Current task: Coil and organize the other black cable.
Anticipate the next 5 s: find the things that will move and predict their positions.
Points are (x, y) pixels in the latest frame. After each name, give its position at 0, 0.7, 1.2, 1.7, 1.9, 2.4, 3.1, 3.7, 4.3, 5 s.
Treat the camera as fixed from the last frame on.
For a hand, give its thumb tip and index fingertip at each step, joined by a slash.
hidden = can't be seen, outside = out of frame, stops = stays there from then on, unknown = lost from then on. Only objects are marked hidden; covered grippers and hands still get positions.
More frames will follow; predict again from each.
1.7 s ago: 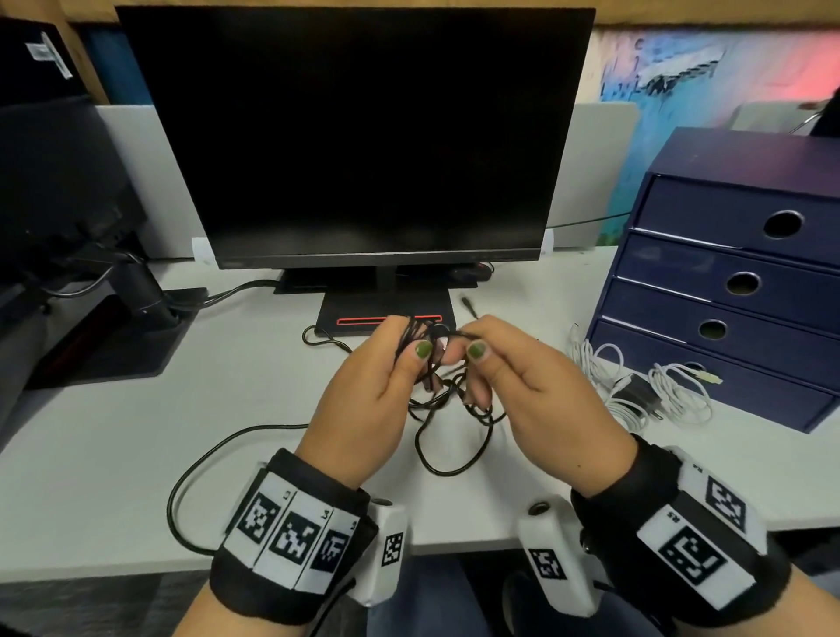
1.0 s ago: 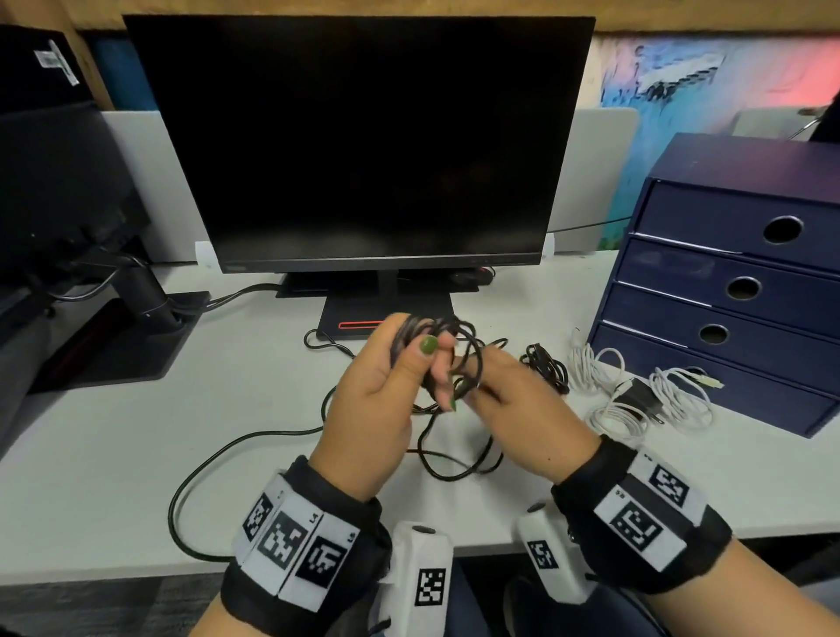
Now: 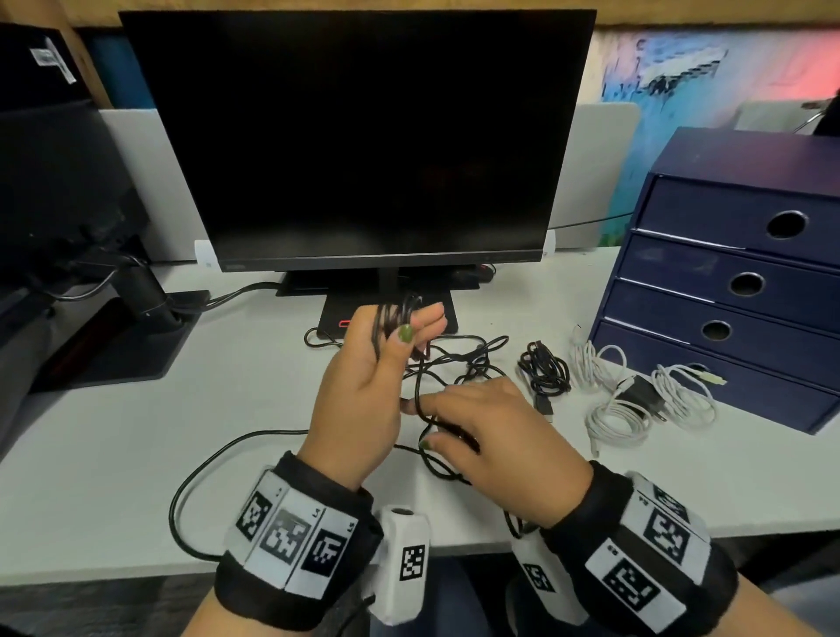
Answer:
black USB cable: (396, 328) (442, 415) (400, 362) (419, 342) (374, 312) (428, 361) (402, 322) (409, 341) (404, 323) (463, 389)
left hand: (404, 323)/(424, 319) (496, 458)/(439, 431) (406, 320)/(385, 371) (398, 310)/(419, 341) (376, 302)/(399, 299) (424, 360)/(423, 371) (418, 327)/(430, 316) (420, 340)/(427, 347) (422, 330)/(438, 318) (480, 398)/(470, 412)
right hand: (421, 427)/(398, 405) (593, 268)/(564, 260) (511, 315)/(485, 290) (450, 389)/(446, 350) (425, 430)/(427, 436) (459, 363)/(455, 372) (419, 416)/(412, 408) (440, 377)/(439, 385) (401, 453)/(404, 457) (489, 360)/(474, 339)

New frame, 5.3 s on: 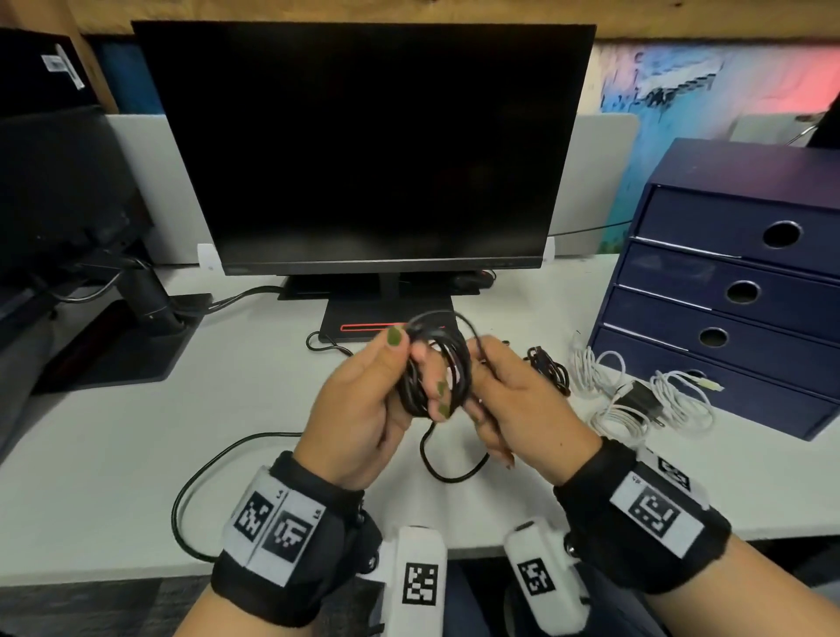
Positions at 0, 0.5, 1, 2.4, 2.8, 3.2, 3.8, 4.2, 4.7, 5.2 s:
black USB cable: (440, 365) (426, 351) (466, 388) (442, 390) (431, 393) (401, 383) (422, 388) (430, 398) (429, 394) (403, 379)
left hand: (404, 331)/(429, 365) (432, 350)/(431, 370) (478, 385)/(466, 410) (444, 360)/(442, 378) (435, 369)/(430, 367) (396, 347)/(402, 363) (424, 357)/(418, 364) (426, 358)/(421, 379) (425, 362)/(446, 347) (385, 336)/(393, 321)
right hand: (459, 358)/(444, 362) (427, 413)/(422, 421) (476, 345)/(459, 345) (448, 397)/(444, 360) (441, 397)/(446, 358) (440, 394)/(427, 379) (423, 390)/(419, 378) (433, 406)/(423, 383) (429, 410)/(433, 331) (436, 383)/(410, 363)

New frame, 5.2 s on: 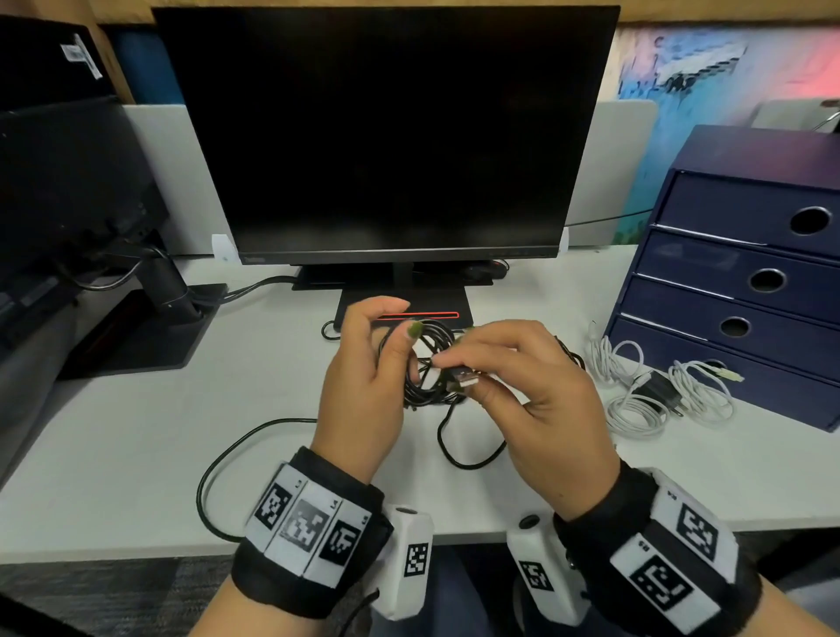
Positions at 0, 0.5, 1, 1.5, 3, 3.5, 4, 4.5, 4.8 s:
black USB cable: (428, 364) (427, 360) (400, 344) (449, 348) (460, 363) (445, 364) (445, 363) (477, 372) (476, 372)
left hand: (409, 321)/(417, 307) (399, 314)/(415, 326) (353, 300)/(368, 313) (396, 310)/(415, 316) (422, 322)/(432, 340) (417, 327)/(426, 341) (432, 335)/(435, 295) (456, 364)/(472, 332) (445, 351)/(444, 350)
right hand: (463, 368)/(436, 347) (472, 388)/(473, 376) (467, 423)/(453, 447) (451, 414)/(432, 410) (448, 379)/(433, 381) (435, 368)/(428, 364) (466, 342)/(472, 304) (473, 347)/(466, 325) (465, 387)/(457, 345)

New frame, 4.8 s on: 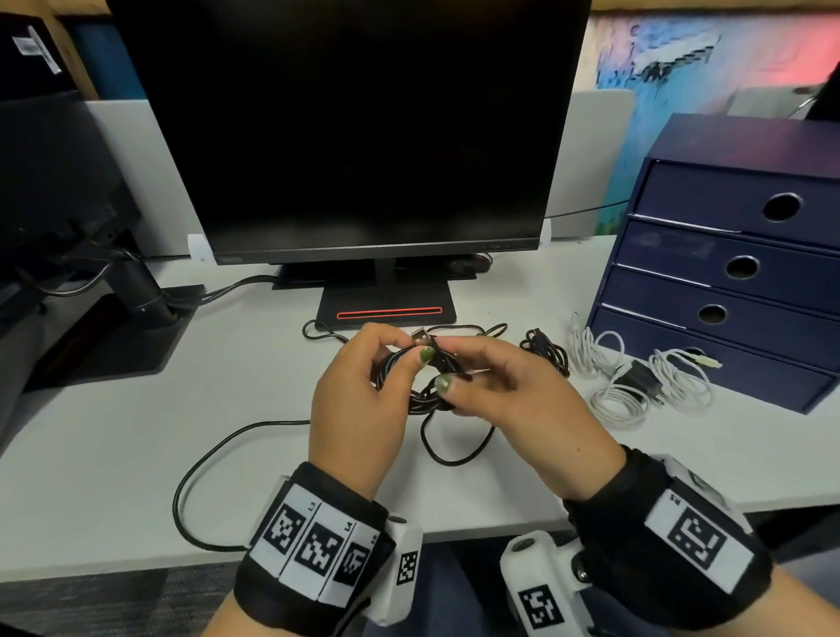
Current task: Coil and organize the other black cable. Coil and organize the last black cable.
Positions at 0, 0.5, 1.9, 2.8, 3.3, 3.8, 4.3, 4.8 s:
black USB cable: (420, 376) (531, 403) hidden (565, 400) stops
long black extension cable: (428, 431) (428, 431) (422, 396) (430, 362) (445, 324) (470, 266) (509, 281) (494, 342)
left hand: (421, 347)/(419, 347) (475, 405)/(474, 383) (343, 372)/(340, 361) (206, 235)/(204, 231) (283, 305)/(320, 304) (458, 348)/(440, 278) (450, 328)/(473, 286) (352, 294)/(364, 288)
right hand: (442, 384)/(432, 342) (539, 409)/(537, 375) (460, 361)/(452, 347) (480, 253)/(489, 274) (511, 203)/(491, 227) (510, 236)/(482, 253) (501, 260)/(485, 278) (507, 303)/(484, 325)

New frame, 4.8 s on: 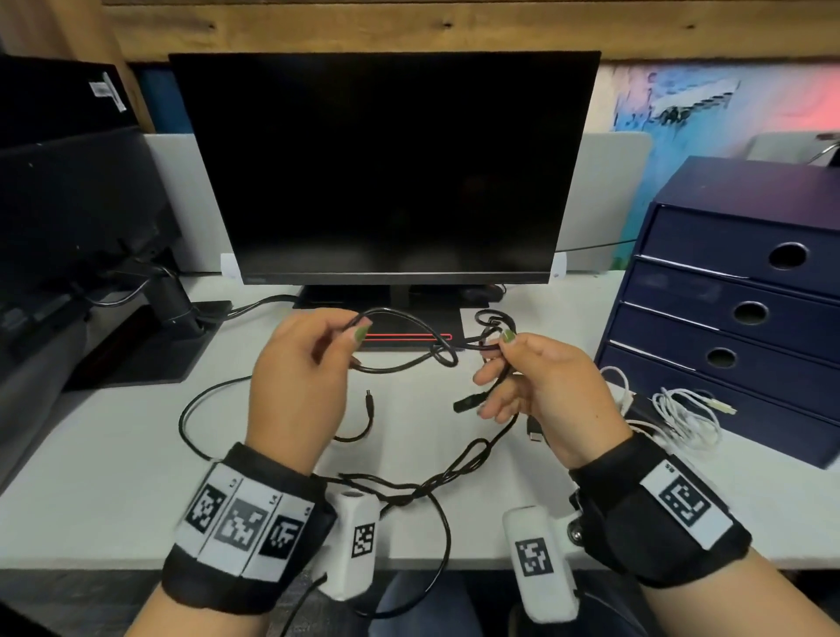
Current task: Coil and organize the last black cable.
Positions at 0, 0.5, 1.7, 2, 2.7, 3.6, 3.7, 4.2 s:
long black extension cable: (459, 381) (460, 366) (411, 381) (419, 357) (444, 387) (483, 366) (468, 355) (464, 360)
left hand: (357, 322)/(368, 317) (361, 346)/(371, 312) (301, 325)/(301, 315) (271, 297)/(314, 287) (314, 326)/(328, 337) (396, 341)/(407, 302) (377, 340)/(400, 320) (342, 332)/(371, 345)
right hand: (504, 337)/(481, 358) (528, 341)/(511, 307) (423, 415)/(400, 430) (415, 367)/(408, 364) (473, 311)/(464, 292) (468, 305)/(466, 291) (467, 319)/(463, 304) (473, 356)/(471, 348)

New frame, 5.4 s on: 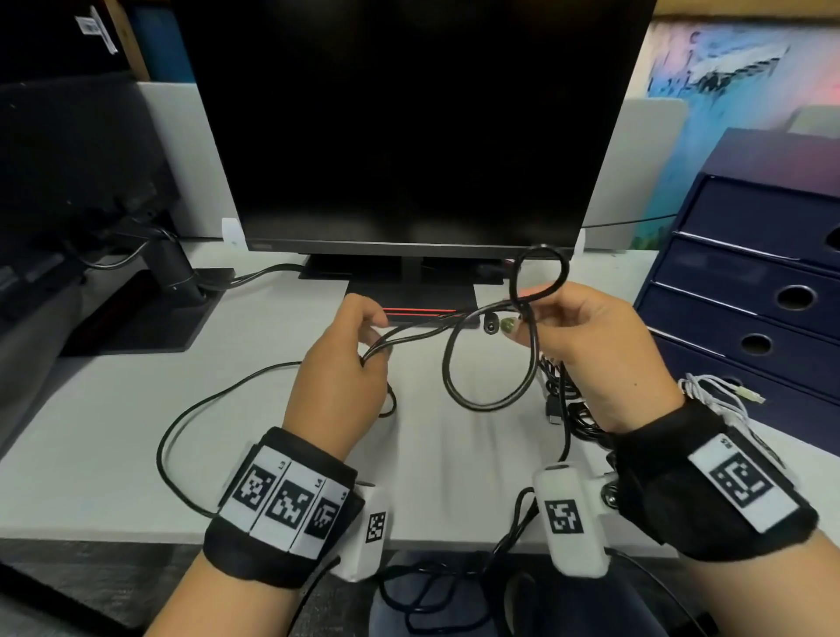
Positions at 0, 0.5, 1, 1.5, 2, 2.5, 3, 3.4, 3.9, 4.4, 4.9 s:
long black extension cable: (492, 341) (513, 334) (517, 314) (540, 364) (526, 351) (462, 319) (435, 366) (446, 398) (473, 377) (488, 393) (477, 382)
left hand: (384, 345)/(389, 327) (393, 324)/(411, 340) (388, 316)/(402, 337) (441, 373)/(448, 392) (360, 305)/(373, 334) (217, 303)/(233, 306) (334, 288)/(356, 290) (406, 312)/(420, 324) (365, 270)/(383, 268) (473, 405)/(510, 379) (434, 357)/(438, 344)
right hand: (505, 327)/(508, 303) (530, 322)/(530, 302) (552, 301)/(539, 301) (571, 305)/(558, 317) (571, 316)/(566, 337) (647, 300)/(642, 320) (564, 338)/(544, 347) (557, 324)/(575, 267) (491, 382)/(469, 384) (500, 392)/(465, 352) (559, 294)/(540, 286)

